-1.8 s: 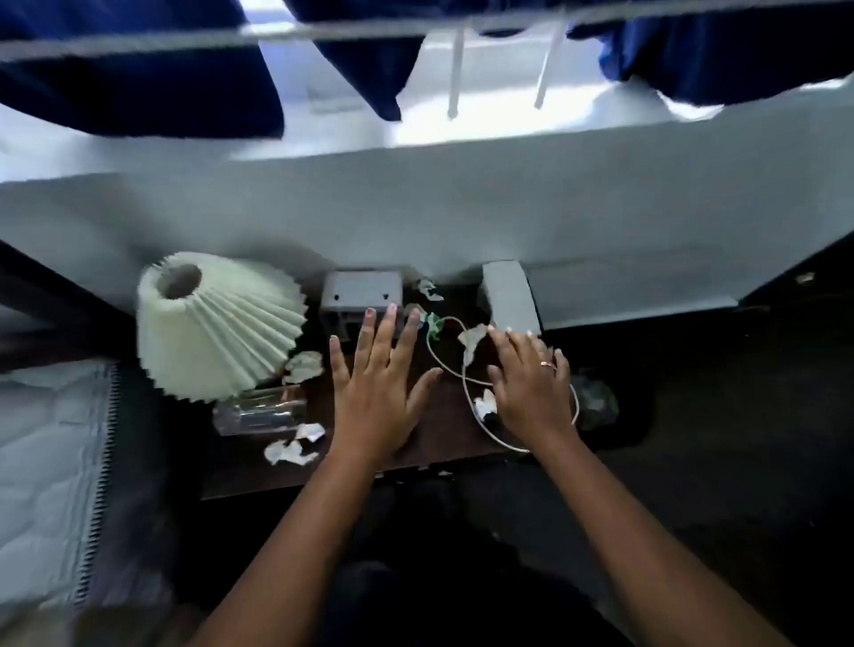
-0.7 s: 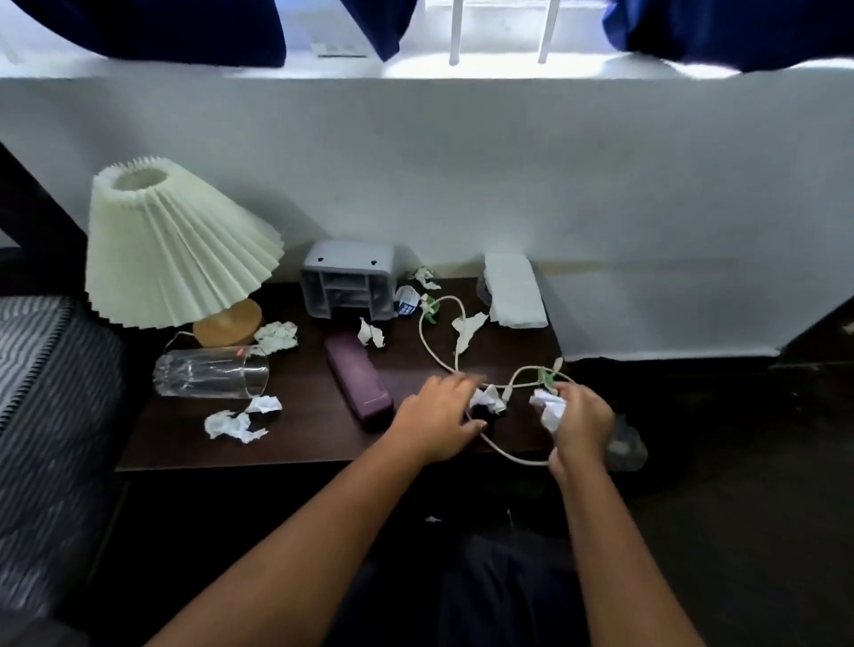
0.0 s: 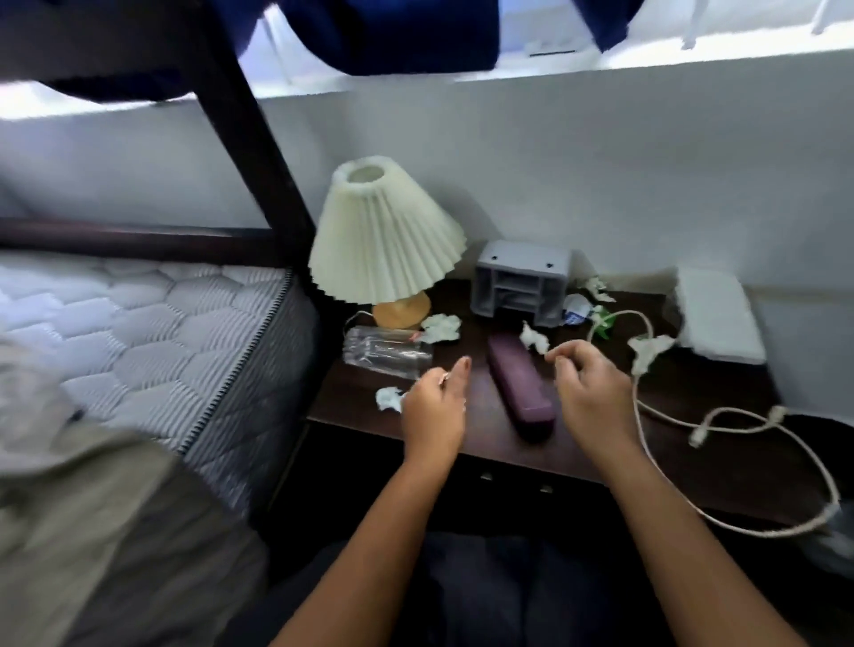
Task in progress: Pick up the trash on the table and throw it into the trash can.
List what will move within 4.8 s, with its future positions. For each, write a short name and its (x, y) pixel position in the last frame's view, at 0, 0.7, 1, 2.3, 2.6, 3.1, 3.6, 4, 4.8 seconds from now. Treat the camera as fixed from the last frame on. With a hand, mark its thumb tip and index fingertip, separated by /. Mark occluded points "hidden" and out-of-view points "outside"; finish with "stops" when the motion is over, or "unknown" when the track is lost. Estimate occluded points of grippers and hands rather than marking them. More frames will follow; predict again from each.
crumpled white paper: (390, 398) (405, 401) (385, 365) hidden hidden hidden hidden hidden hidden
small white paper scrap: (534, 339) (534, 339) (534, 339) (531, 330) (528, 322) hidden hidden hidden hidden
crumpled white paper: (649, 351) (649, 351) (649, 351) (649, 351) (649, 351) (649, 351) (638, 348) (664, 321) hidden
bunch of white and green scraps: hidden hidden hidden hidden hidden (489, 341) (549, 356) (560, 347) (554, 333)
left hand: (462, 357)/(457, 399) (405, 400)/(391, 385) (385, 367)/(383, 369) (471, 342)/(478, 339) (486, 324)/(492, 319) (506, 320)/(518, 325) (514, 321)/(537, 334) (537, 316)/(547, 326) (541, 310)/(544, 313)
right hand: (562, 363)/(547, 362) (420, 405)/(415, 390) (436, 390)/(448, 394) (552, 353)/(530, 336) (527, 290)/(541, 326) (509, 268)/(477, 272) (630, 374)/(628, 349) (681, 311)/(674, 309) (603, 282)/(599, 277)

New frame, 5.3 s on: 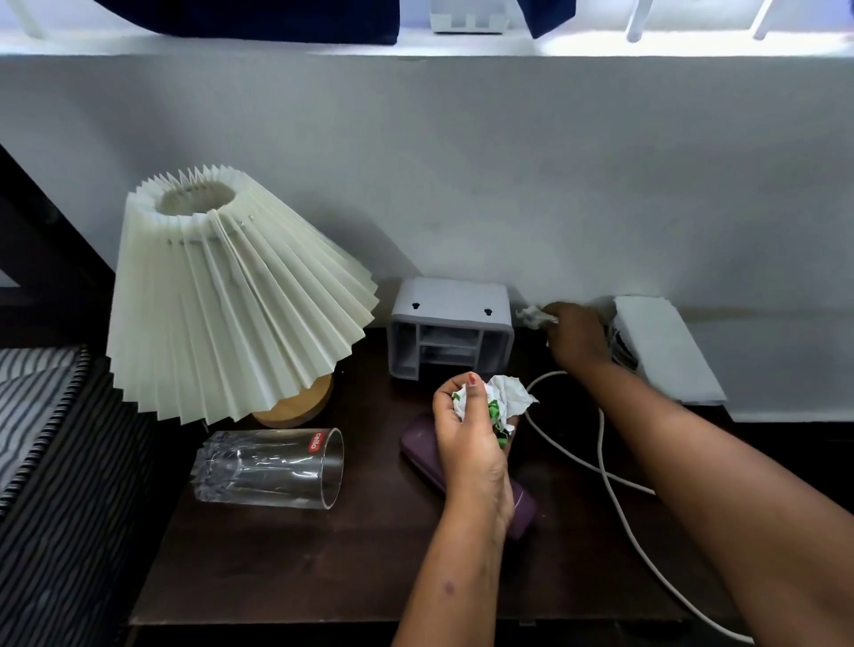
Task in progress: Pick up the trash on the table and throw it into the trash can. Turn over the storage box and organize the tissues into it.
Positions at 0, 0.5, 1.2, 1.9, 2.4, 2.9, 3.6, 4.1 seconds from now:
twisted white wrapper: (536, 317) (584, 319) (595, 314) (611, 307) hidden hidden hidden hidden
bunch of white and green scraps: (499, 403) (503, 407) (507, 407) (546, 388) (694, 432) outside outside (806, 531)
left hand: (474, 374)/(479, 377) (481, 375)/(483, 378) (484, 377)/(488, 379) (513, 354)/(525, 355) (690, 411)/(712, 395) outside outside outside
right hand: (552, 325)/(542, 320) (582, 291)/(574, 313) (542, 337)/(526, 332) (613, 291)/(600, 300) (739, 397)/(715, 398) outside outside outside

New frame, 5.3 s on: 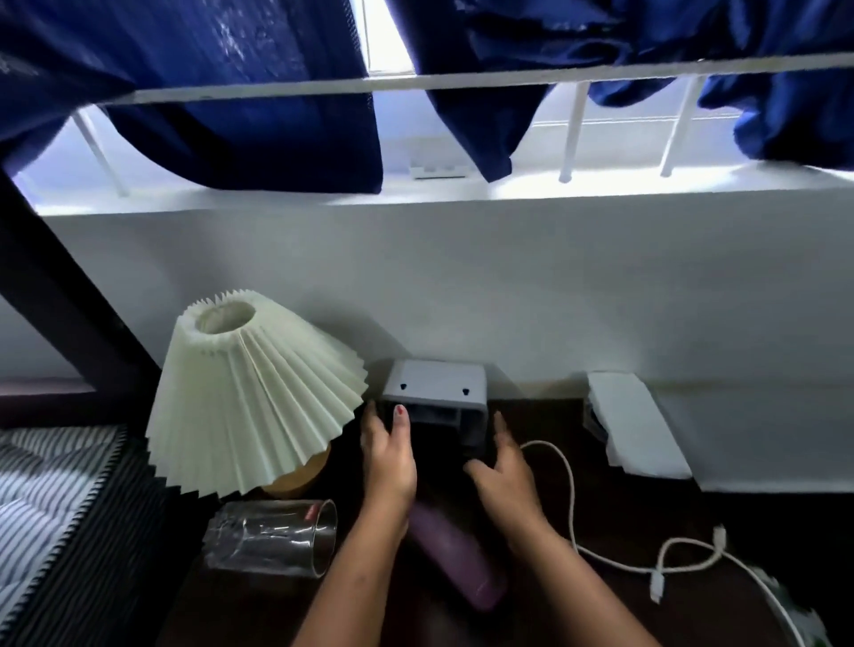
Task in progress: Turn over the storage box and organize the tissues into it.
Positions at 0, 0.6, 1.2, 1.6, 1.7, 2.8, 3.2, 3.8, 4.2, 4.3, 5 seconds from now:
gray plastic storage box: (435, 403) (465, 401) (472, 412) (474, 413) (475, 412) (478, 406) (479, 407) (478, 421) stops
stack of white tissues: (636, 424) (636, 424) (636, 424) (636, 424) (636, 424) (630, 414) (614, 413) (536, 400) (517, 438) (505, 440) (465, 430)
left hand: (397, 406)/(374, 398) (399, 393)/(400, 389) (427, 398)/(427, 391) (424, 397)/(437, 391) (423, 397)/(440, 390) (442, 392)/(434, 371) (445, 391)/(440, 369) (465, 411)/(473, 408) (469, 449)/(428, 403) (466, 435)/(459, 405) (453, 426)/(439, 396)
right hand: (468, 463)/(484, 410) (500, 408)/(501, 390) (504, 420)/(518, 392) (505, 425)/(519, 391) (505, 425)/(521, 391) (613, 468)/(616, 429) (643, 439)/(630, 406) (602, 380)/(605, 351) (551, 434)/(551, 407) (517, 444)/(510, 423) (490, 487)/(475, 440)

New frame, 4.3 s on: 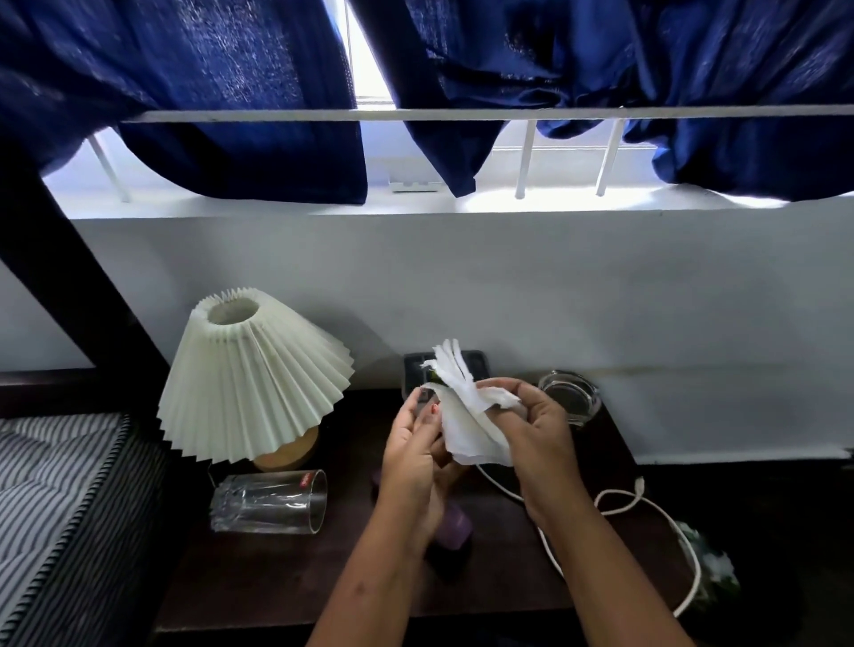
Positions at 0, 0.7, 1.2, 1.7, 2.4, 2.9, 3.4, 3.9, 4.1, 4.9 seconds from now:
stack of white tissues: (468, 407) (435, 400) (470, 400) (463, 403) (449, 345) (439, 313) (431, 318) (431, 328) (432, 340) (430, 316)
left hand: (438, 404)/(432, 383) (427, 398)/(415, 374) (453, 408)/(448, 372) (445, 432)/(457, 392) (420, 397)/(435, 347) (423, 355)/(429, 314) (419, 346)/(408, 325) (439, 355)/(407, 316) (424, 350)/(426, 330) (433, 330)/(415, 311)
right hand: (477, 407)/(472, 390) (457, 442)/(445, 406) (474, 414)/(479, 359) (483, 432)/(464, 373) (480, 389)/(455, 348) (473, 344)/(450, 336) (462, 354)/(453, 323) (451, 356)/(439, 348) (456, 340)/(440, 338) (449, 335)/(456, 328)

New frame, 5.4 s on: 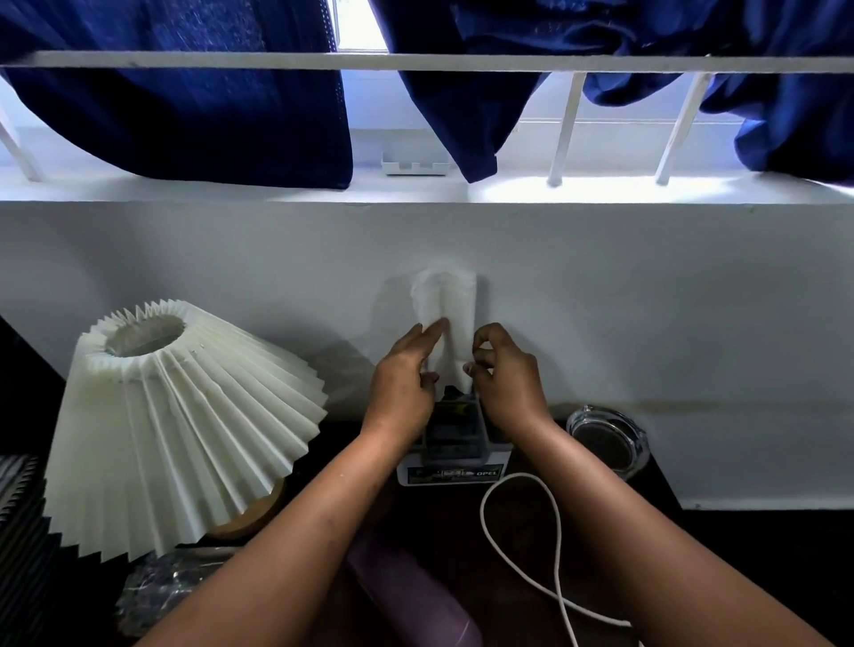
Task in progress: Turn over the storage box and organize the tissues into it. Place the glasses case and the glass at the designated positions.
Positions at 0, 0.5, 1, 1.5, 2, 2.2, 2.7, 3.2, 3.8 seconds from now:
stack of white tissues: (447, 328) (458, 341) (448, 346) (444, 360) (446, 364) (444, 365) (446, 364) (430, 377) (430, 377)
purple glasses case: (416, 595) (416, 595) (416, 595) (416, 595) (416, 595) (416, 595) (416, 595) (423, 593) (399, 543)
left hand: (422, 376)/(443, 314) (423, 382)/(455, 339) (444, 378)/(451, 377) (425, 381)/(438, 382) (432, 390)/(444, 388) (436, 405)/(442, 396) (436, 410)/(433, 386) (400, 589)/(399, 540) (382, 609)/(354, 581)
right hand: (475, 362)/(474, 350) (473, 383)/(469, 370) (473, 384)/(475, 384) (474, 368)/(470, 370) (472, 375)/(469, 380) (472, 381)/(466, 385) (469, 389)/(468, 382) (416, 559)/(422, 515) (390, 624)/(416, 550)

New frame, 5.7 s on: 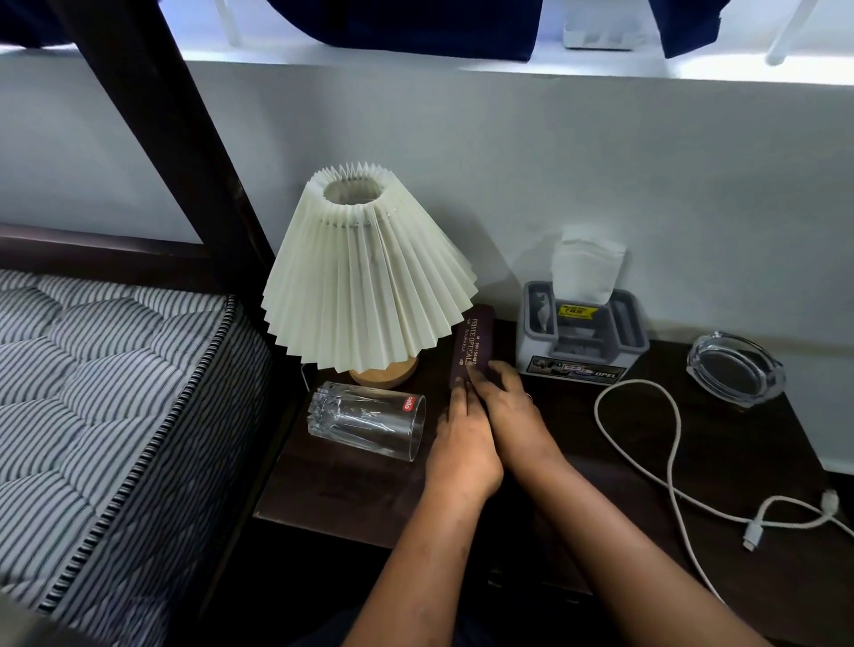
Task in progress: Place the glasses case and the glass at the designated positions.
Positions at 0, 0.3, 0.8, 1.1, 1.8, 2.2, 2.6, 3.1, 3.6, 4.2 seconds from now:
gray plastic storage box: (582, 336) (582, 336) (578, 328) (560, 330) (562, 328) (563, 327) (564, 335) stops
clear drinking glass: (367, 420) (367, 420) (367, 420) (367, 420) (367, 420) (367, 420) (388, 424) (397, 426) (491, 410) (726, 348)
left hand: (478, 436)/(469, 372) (479, 440)/(482, 369) (482, 446)/(486, 371) (485, 447)/(486, 372) (491, 448)/(487, 373) (499, 428)/(507, 399) (367, 433)/(366, 380) (412, 439)/(407, 382) (525, 423)/(469, 375) (726, 368)/(685, 326)
right hand: (466, 403)/(461, 366) (509, 371)/(509, 320) (555, 373)/(548, 319) (539, 373)/(529, 319) (533, 372)/(534, 310) (521, 384)/(527, 316) (435, 434)/(430, 380) (418, 434)/(422, 402) (501, 444)/(520, 361) (683, 382)/(718, 337)

